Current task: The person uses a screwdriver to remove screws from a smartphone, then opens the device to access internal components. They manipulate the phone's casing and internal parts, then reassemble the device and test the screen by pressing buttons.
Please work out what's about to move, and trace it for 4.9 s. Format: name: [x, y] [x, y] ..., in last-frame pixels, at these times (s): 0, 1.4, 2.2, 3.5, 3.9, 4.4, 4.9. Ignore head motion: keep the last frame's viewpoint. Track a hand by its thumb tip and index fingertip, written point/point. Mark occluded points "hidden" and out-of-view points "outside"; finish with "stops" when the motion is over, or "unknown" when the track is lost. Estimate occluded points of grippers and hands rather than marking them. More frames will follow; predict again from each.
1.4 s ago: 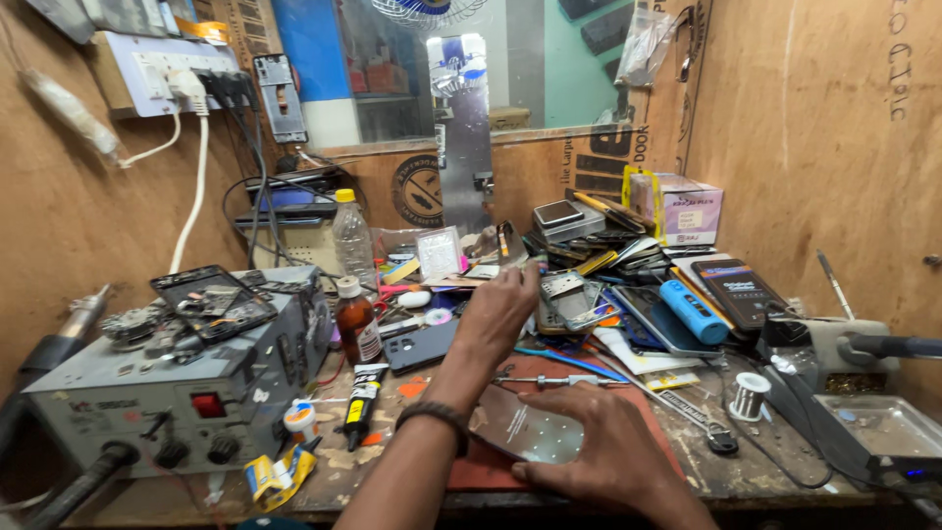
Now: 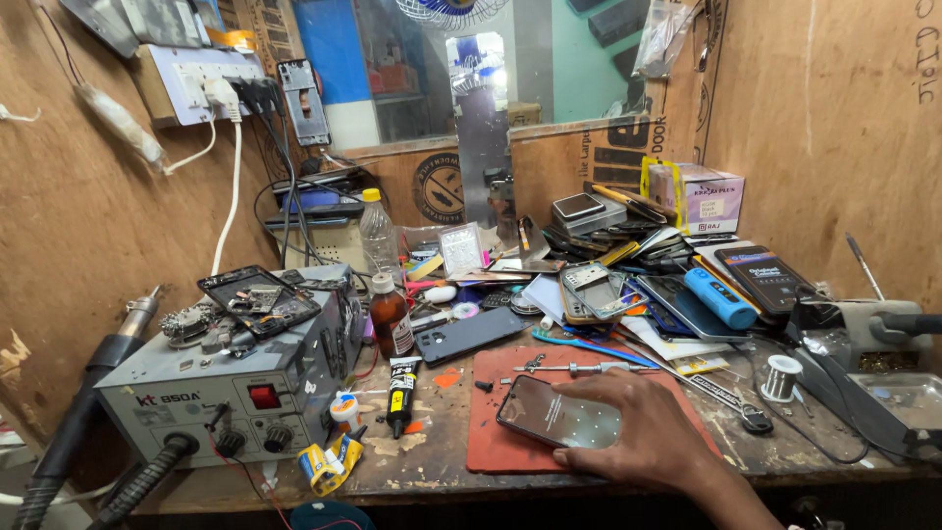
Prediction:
black smartphone without back cover: [559, 417] [599, 426] [590, 415] [576, 415] [576, 416] [586, 408] [573, 410]
small silver screwdriver: [608, 368] [608, 368] [606, 380] [586, 366] stops
left hand: [232, 364]/[207, 308] [542, 420]/[557, 404] [522, 408]/[540, 392] [529, 414]/[538, 399] [527, 415]/[538, 402] [543, 415]/[539, 396] [549, 419]/[547, 398]
right hand: [569, 460]/[560, 388] [589, 411]/[578, 392] [619, 385]/[616, 376] [612, 382]/[606, 371] [608, 385]/[608, 369] [594, 342]/[590, 326] [563, 371]/[565, 367]

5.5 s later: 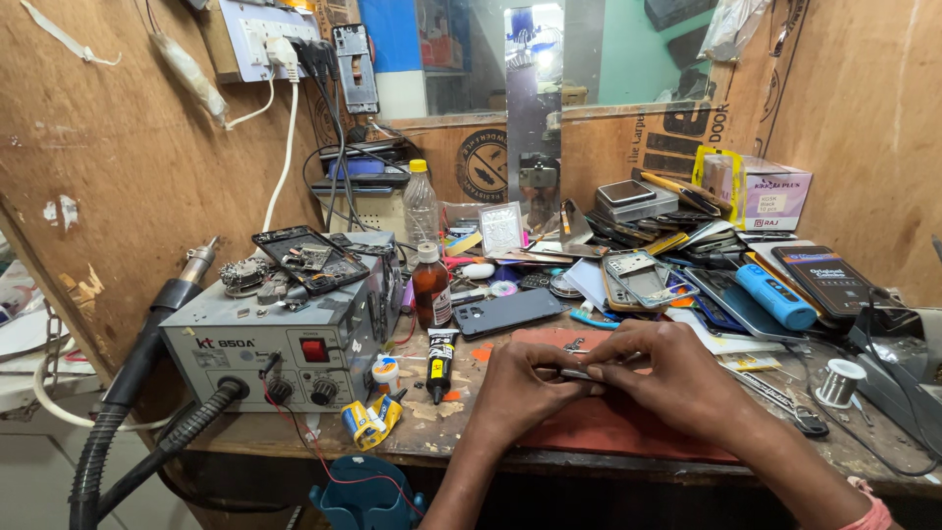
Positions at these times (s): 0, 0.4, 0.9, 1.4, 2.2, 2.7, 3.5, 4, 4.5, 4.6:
black smartphone without back cover: [592, 378] [589, 378] [600, 382] [628, 394] [649, 400] [614, 376] [637, 354] stops
left hand: [597, 389]/[587, 368] [589, 386]/[582, 367] [595, 390]/[585, 371] [595, 398]/[586, 378] [586, 397]/[587, 376] [577, 375]/[581, 358] [576, 339]/[575, 339] [599, 359]/[584, 342] stops
right hand: [590, 372]/[586, 355] [589, 380]/[580, 363] [589, 373]/[587, 372] [595, 379]/[588, 376] [645, 338]/[640, 339] [611, 408]/[630, 371] [619, 391]/[667, 335] stops

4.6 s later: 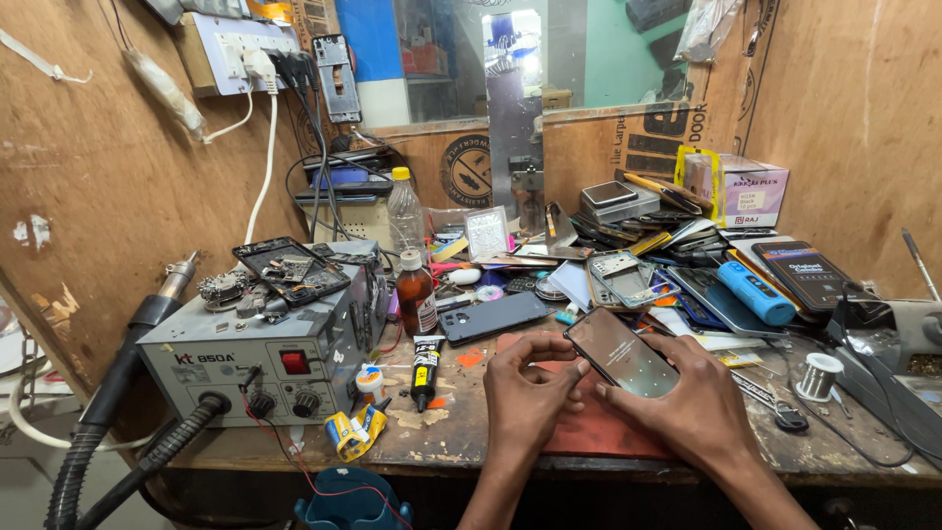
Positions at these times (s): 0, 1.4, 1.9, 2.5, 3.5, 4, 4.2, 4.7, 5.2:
left hand: [585, 364]/[568, 348] [568, 347]/[573, 365] [571, 347]/[576, 364] [577, 343]/[580, 369] [573, 338]/[581, 369] [572, 347]/[578, 362] [568, 348]/[575, 361] stops

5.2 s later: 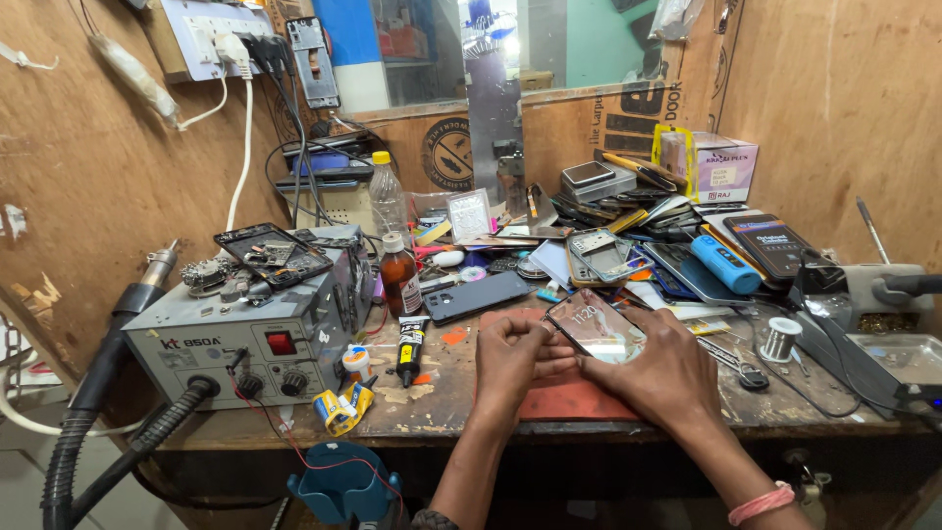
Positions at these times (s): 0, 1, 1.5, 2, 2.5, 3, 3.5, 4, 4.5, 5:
small dark SIM tray: hidden [461, 328] [454, 346] [447, 364] [440, 382] stops
left hand: [544, 326]/[547, 333] [457, 318]/[455, 321] [436, 374]/[424, 366] [483, 326]/[478, 319] [523, 312]/[560, 336] [526, 318]/[562, 341] [523, 319]/[560, 356] [528, 316]/[562, 351] [531, 320]/[559, 349] [522, 324]/[565, 354]
right hand: [584, 365]/[628, 313] [585, 349]/[633, 312] [580, 351]/[633, 311] [579, 352]/[615, 301] [579, 372]/[589, 303] [581, 378]/[585, 306] stops

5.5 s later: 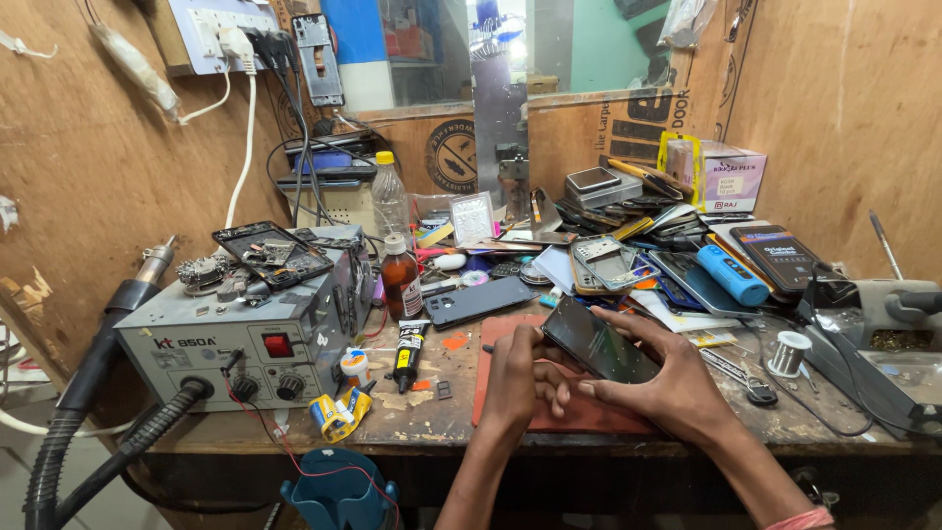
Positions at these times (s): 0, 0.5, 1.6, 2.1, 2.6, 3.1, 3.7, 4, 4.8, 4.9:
left hand: [529, 326]/[564, 353] [549, 329]/[575, 343] [555, 325]/[583, 340] [555, 326]/[584, 341] stops
right hand: [587, 393]/[594, 309] [604, 382]/[593, 300] stops

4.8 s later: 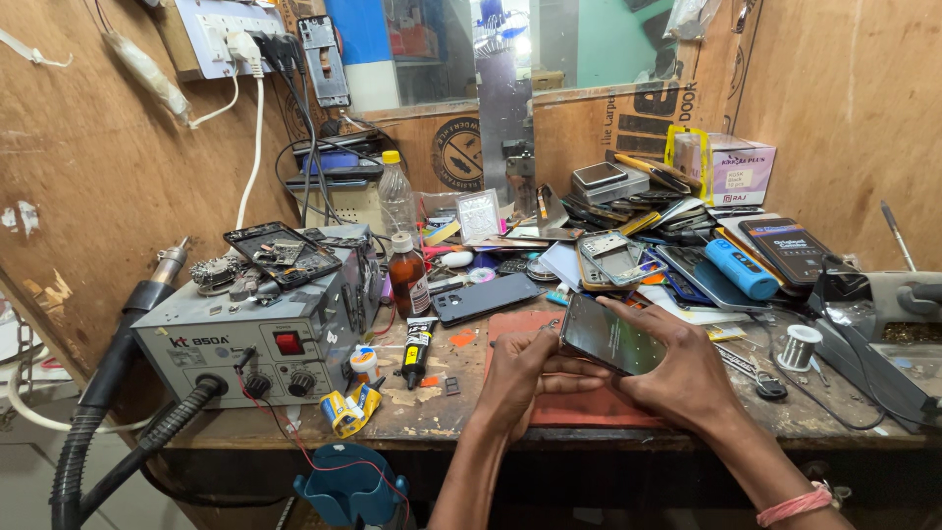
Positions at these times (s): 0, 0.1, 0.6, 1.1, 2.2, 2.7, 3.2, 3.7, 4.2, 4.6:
black smartphone without back cover: [612, 336] [613, 336] [613, 336] [616, 336] [602, 328] [591, 326] [622, 336] stops
left hand: [556, 324]/[587, 347] [556, 325]/[589, 346] [557, 325]/[590, 347] [559, 328]/[590, 350] [556, 328]/[582, 343] [540, 310]/[557, 321] [563, 323]/[567, 300] [575, 332]/[573, 302] stops
right hand: [617, 382]/[599, 294] [615, 381]/[599, 292] [615, 384]/[597, 291] [620, 383]/[604, 295] [596, 371]/[601, 307] [605, 364]/[599, 322] [638, 357]/[599, 325] [638, 359]/[594, 331] stops

